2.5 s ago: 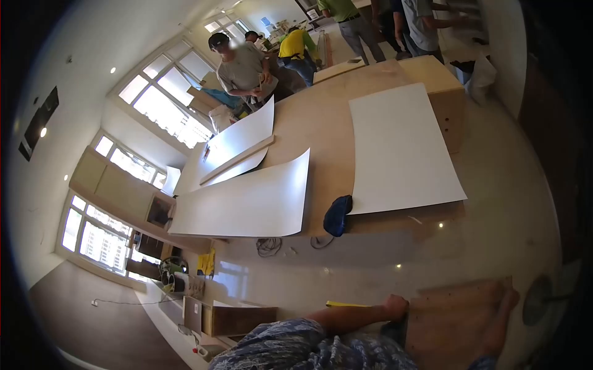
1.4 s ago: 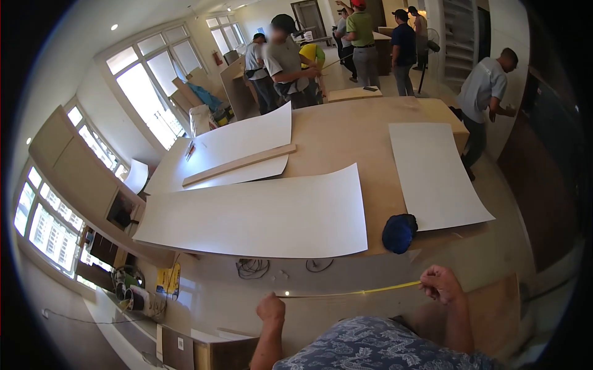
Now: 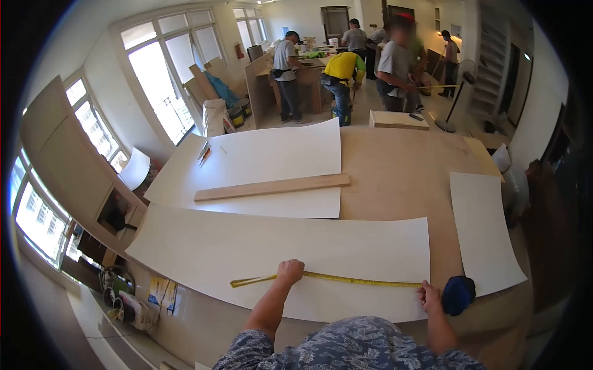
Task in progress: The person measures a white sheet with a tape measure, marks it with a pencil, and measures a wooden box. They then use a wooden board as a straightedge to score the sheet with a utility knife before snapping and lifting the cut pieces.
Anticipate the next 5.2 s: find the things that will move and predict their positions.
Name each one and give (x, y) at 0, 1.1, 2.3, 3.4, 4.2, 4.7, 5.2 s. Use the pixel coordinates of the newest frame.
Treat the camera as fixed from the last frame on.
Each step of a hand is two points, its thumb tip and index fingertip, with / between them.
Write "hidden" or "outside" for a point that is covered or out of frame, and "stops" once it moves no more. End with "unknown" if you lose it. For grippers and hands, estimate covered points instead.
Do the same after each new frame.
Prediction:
yellow tape measure: (326, 277) (333, 277) stops

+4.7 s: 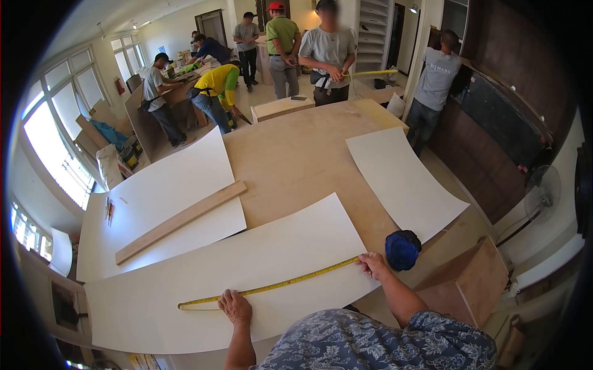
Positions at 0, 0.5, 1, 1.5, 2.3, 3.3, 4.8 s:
yellow tape measure: (271, 287) (272, 286) (269, 288) (269, 287) (266, 244) (252, 243) (254, 242)
left hand: (239, 297)/(236, 293) (239, 296)/(236, 293) (239, 298)/(236, 295) (239, 296)/(235, 294) (236, 257)/(233, 254) (236, 250)/(232, 246) (237, 250)/(231, 246)
right hand: (359, 256)/(359, 259) (360, 256)/(360, 259) (359, 258)/(359, 260) (360, 255)/(360, 258) (342, 210)/(342, 215) stops

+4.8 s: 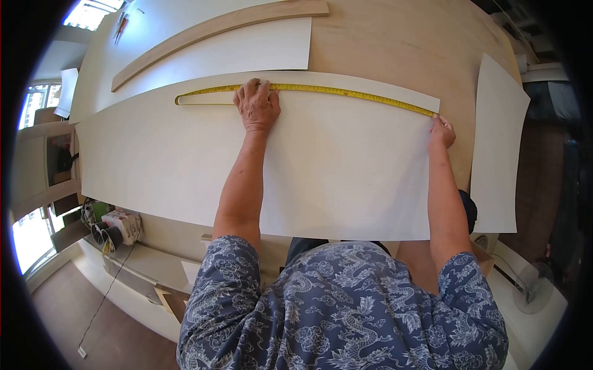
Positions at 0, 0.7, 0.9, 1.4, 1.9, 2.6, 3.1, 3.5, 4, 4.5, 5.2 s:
yellow tape measure: (306, 88) (309, 91) (309, 106) (329, 144) (448, 262) (454, 286) (446, 277) (450, 276) (443, 265) (456, 275) (459, 270)
left hand: (275, 92)/(269, 84) (276, 94)/(268, 88) (271, 111)/(265, 106) (280, 145)/(272, 148) (378, 283)/(366, 283) (409, 286)/(407, 279) (436, 279)/(432, 280) (444, 279)/(440, 280) (433, 269)/(430, 267) (444, 277)/(442, 278) (437, 274)/(436, 273)
right hand: (435, 114)/(435, 117) (435, 115)/(437, 117) (435, 116)/(437, 117) (452, 149)/(453, 150) (440, 283)/(433, 278) (446, 291)/(441, 291) (423, 305)/(421, 303) (419, 311)/(417, 308) (416, 311)/(413, 312) (420, 313)/(417, 312) (424, 309)/(422, 308)

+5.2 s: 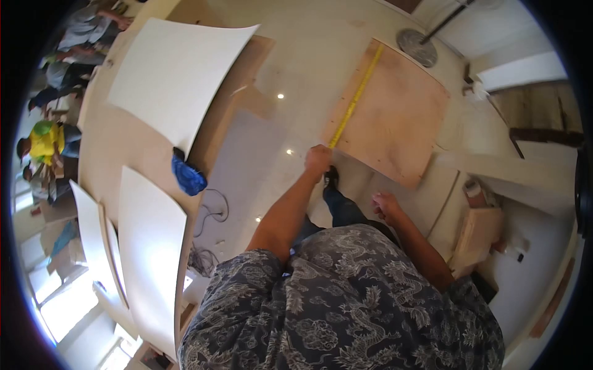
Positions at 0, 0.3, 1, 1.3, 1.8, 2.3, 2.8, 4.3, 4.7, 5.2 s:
yellow tape measure: (348, 115) (346, 114) (349, 111) (357, 105) (273, 200) (178, 274) (130, 255) (128, 240) (126, 236) (126, 242)
yellow pencil: hidden hidden hidden hidden hidden hidden hidden hidden (140, 267) (119, 255)
left hand: (331, 158)/(329, 158) (331, 143)/(329, 146) (326, 151)/(325, 150) (332, 148)/(331, 147) (260, 229)/(259, 229) (185, 300)/(187, 300) (134, 275)/(136, 276) (127, 252)/(127, 253) stops
right hand: (375, 196)/(373, 198) (363, 193)/(362, 198) (356, 96)/(357, 101) (367, 88)/(367, 89) (352, 71)/(348, 71) (173, 168)/(176, 160) (131, 171)/(134, 172) (130, 173)/(134, 171) (136, 267)/(139, 266) (118, 256)/(122, 254)

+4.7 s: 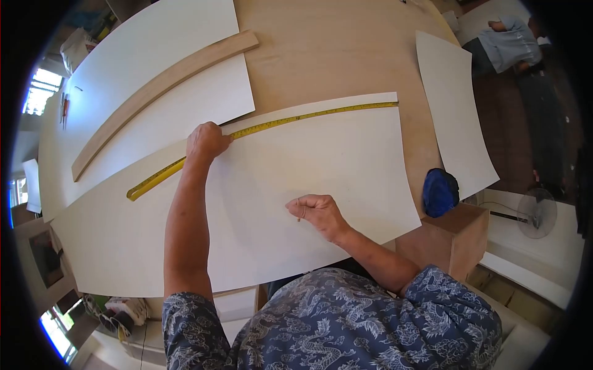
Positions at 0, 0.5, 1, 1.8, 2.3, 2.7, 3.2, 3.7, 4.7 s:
yellow tape measure: (259, 128) (248, 132) (241, 134) (232, 138) (262, 131) (267, 129) (261, 131) (252, 133) (239, 137)
yellow pencil: (299, 214) (274, 155) (243, 126) (250, 129) (316, 134) (409, 113) (402, 108) (365, 115) (253, 145)
left hand: (229, 139)/(218, 139) (223, 141)/(217, 138) (226, 140)/(217, 137) (225, 142)/(209, 143) (233, 141)/(216, 152) (233, 140)/(217, 151) (233, 141)/(216, 152) (231, 144)/(215, 150) (230, 145)/(216, 145)
right hand: (290, 207)/(287, 207) (288, 161)/(274, 157) (245, 140)/(247, 138) (238, 135)/(242, 133) (304, 128)/(301, 124) (402, 107)/(404, 105) (396, 103)/(397, 106) (396, 105)/(399, 106) (246, 145)/(247, 143)

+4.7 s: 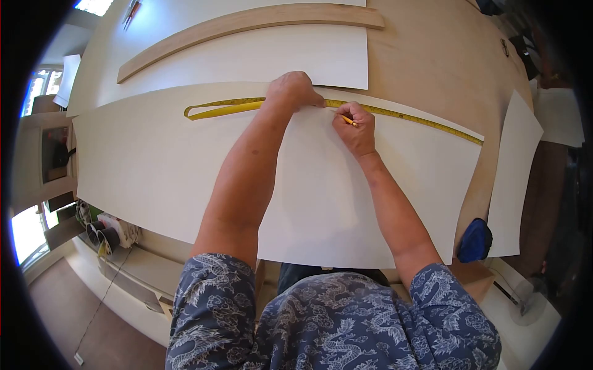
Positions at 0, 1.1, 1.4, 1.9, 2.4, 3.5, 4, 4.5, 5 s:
yellow tape measure: (334, 104) (351, 122) (372, 210) (348, 253) (354, 264) (338, 252) (334, 252) (351, 261) (347, 259)
yellow pencil: (346, 118) (412, 203) (441, 271) (450, 267) (450, 260) (448, 255) (444, 262) (439, 271) (442, 259)
left hand: (321, 107)/(304, 100) (333, 120)/(306, 120) (339, 212)/(317, 208) (303, 258)/(285, 253) (311, 271)/(291, 273) (310, 264)/(291, 256) (308, 258)/(292, 249) (311, 257)/(293, 249) (315, 260)/(295, 252)
right hand: (338, 115)/(341, 113) (402, 187)/(402, 181) (442, 263)/(448, 262) (447, 265)/(454, 265) (446, 259)/(452, 256) (441, 256)/(448, 252) (447, 263)/(455, 261) (438, 266)/(446, 260) (440, 256)/(447, 253)

